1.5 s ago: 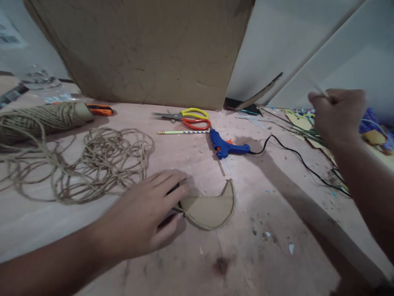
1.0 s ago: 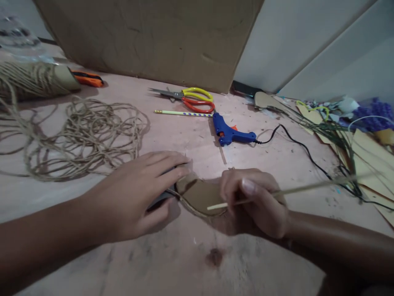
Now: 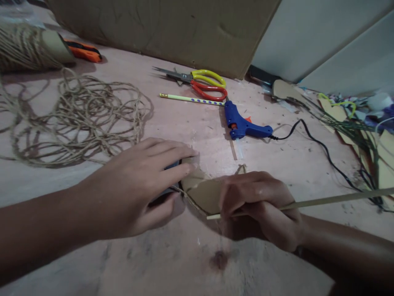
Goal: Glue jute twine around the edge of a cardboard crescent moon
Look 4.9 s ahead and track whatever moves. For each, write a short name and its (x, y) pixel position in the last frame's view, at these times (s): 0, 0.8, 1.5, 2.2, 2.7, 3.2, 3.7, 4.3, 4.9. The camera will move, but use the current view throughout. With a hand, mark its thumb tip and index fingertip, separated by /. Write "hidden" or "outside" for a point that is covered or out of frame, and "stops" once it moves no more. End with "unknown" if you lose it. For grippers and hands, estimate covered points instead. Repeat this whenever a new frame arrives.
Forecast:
cardboard crescent moon: (206, 195) (204, 193) (201, 193) (199, 191) (198, 191) (198, 190) (198, 189) (200, 188) hidden
thin wooden stick: (283, 207) (277, 208) (266, 202) (266, 200) (265, 197) (265, 196) (263, 195) (265, 191) (143, 154)
left hand: (177, 189)/(194, 177) (178, 191)/(197, 180) (176, 188)/(193, 183) (177, 188)/(194, 182) (177, 184)/(193, 181) (178, 184)/(191, 182) (179, 183)/(193, 180) (178, 184)/(192, 180) (186, 268)/(233, 255)
right hand: (236, 204)/(239, 237) (233, 200)/(226, 232) (219, 197)/(218, 227) (219, 199)/(217, 228) (218, 195)/(208, 220) (218, 195)/(209, 220) (217, 188)/(207, 214) (218, 184)/(212, 211) (174, 226)/(147, 186)

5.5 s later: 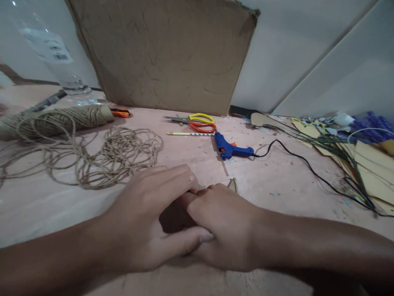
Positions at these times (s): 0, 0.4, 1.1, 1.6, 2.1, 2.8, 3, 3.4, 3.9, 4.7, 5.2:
left hand: (211, 223)/(193, 206) (203, 210)/(190, 209) (192, 201)/(185, 216) (186, 213)/(191, 220) (192, 220)/(190, 226) (200, 221)/(187, 229) (186, 222)/(187, 231) (237, 272)/(198, 221) (208, 225)/(191, 223) (176, 208)/(199, 205) unknown
right hand: (178, 245)/(174, 216) (181, 236)/(172, 213) (187, 228)/(191, 226) (192, 230)/(187, 228) (193, 240)/(184, 233) (182, 246)/(182, 243) (175, 238)/(184, 233) (183, 274)/(185, 250) (179, 241)/(177, 243) (258, 101)/(253, 94) unknown

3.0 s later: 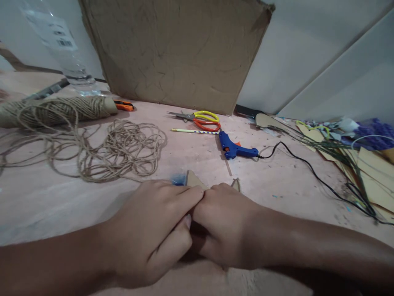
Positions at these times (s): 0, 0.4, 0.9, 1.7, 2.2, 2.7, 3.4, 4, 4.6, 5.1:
cardboard crescent moon: (206, 192) (206, 192) (206, 192) (206, 192) (206, 192) (206, 192) (206, 192) (194, 222) (185, 214) (179, 202)
left hand: (190, 219)/(190, 229) (244, 273)/(201, 220) (215, 224)/(193, 221) (179, 205)/(203, 203) unknown
right hand: (177, 235)/(185, 231) (184, 271)/(186, 247) (180, 238)/(178, 240) (266, 101)/(261, 94) unknown

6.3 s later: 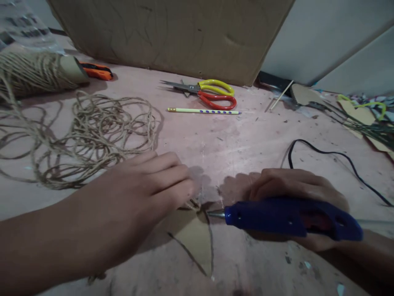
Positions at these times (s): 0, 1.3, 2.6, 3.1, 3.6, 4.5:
cardboard crescent moon: (180, 225) (170, 228) (181, 231) stops
blue hot glue gun: (289, 218) (271, 218) (295, 178) (299, 187) (295, 182) (292, 192)
left hand: (165, 196)/(189, 206) (189, 181)/(182, 196) (170, 205)/(221, 172) (168, 218)/(219, 171) unknown
right hand: (268, 240)/(254, 213) (249, 226)/(246, 213) (260, 190)/(252, 208) (253, 198)/(246, 197) (258, 194)/(242, 194) (256, 199)/(249, 192)

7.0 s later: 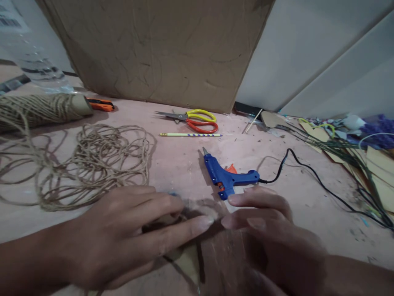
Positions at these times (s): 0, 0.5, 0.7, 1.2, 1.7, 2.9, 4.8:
left hand: (159, 229)/(202, 223) (186, 248)/(207, 243) (187, 259)/(214, 253) (182, 251)/(222, 243) (184, 253)/(222, 244) (175, 257)/(210, 258) (175, 250)/(227, 247)

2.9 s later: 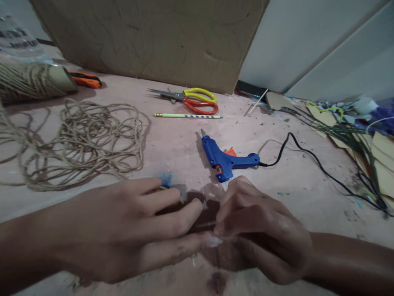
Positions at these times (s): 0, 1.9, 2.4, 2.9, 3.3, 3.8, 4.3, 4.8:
cardboard crescent moon: (173, 226) (173, 226) (173, 226) (173, 226) (158, 214) (169, 246) (158, 226) (161, 223)
blue hot glue gun: (223, 160) (223, 160) (223, 160) (223, 160) (222, 161) (226, 159) (269, 192) (247, 214)
left hand: (169, 235)/(205, 235) (168, 229)/(221, 226) (166, 215)/(208, 214) (163, 218)/(193, 198) (160, 189)/(161, 196) (173, 213)/(165, 219) (178, 192)/(159, 206) (175, 190)/(154, 205)

